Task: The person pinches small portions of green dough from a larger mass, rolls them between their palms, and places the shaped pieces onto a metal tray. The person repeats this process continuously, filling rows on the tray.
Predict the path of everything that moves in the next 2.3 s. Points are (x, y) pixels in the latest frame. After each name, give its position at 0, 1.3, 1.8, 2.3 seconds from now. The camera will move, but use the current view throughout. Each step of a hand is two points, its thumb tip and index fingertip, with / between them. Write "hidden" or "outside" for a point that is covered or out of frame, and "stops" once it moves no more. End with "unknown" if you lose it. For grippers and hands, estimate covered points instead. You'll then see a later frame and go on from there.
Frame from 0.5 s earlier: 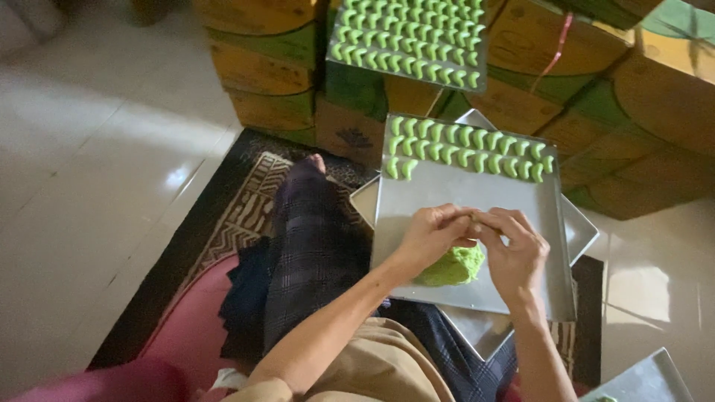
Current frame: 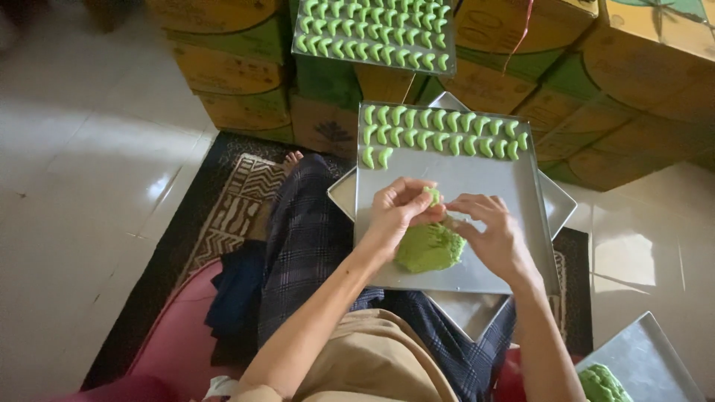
small piece of green dough: (432, 197) (443, 201) (421, 212) (413, 217)
left hand: (432, 195)/(434, 184) (435, 186)/(460, 183) (394, 158)/(445, 153) (380, 148)/(430, 136)
right hand: (450, 219)/(449, 201) (449, 201)/(446, 194) (425, 248)/(420, 191) (435, 265)/(417, 212)

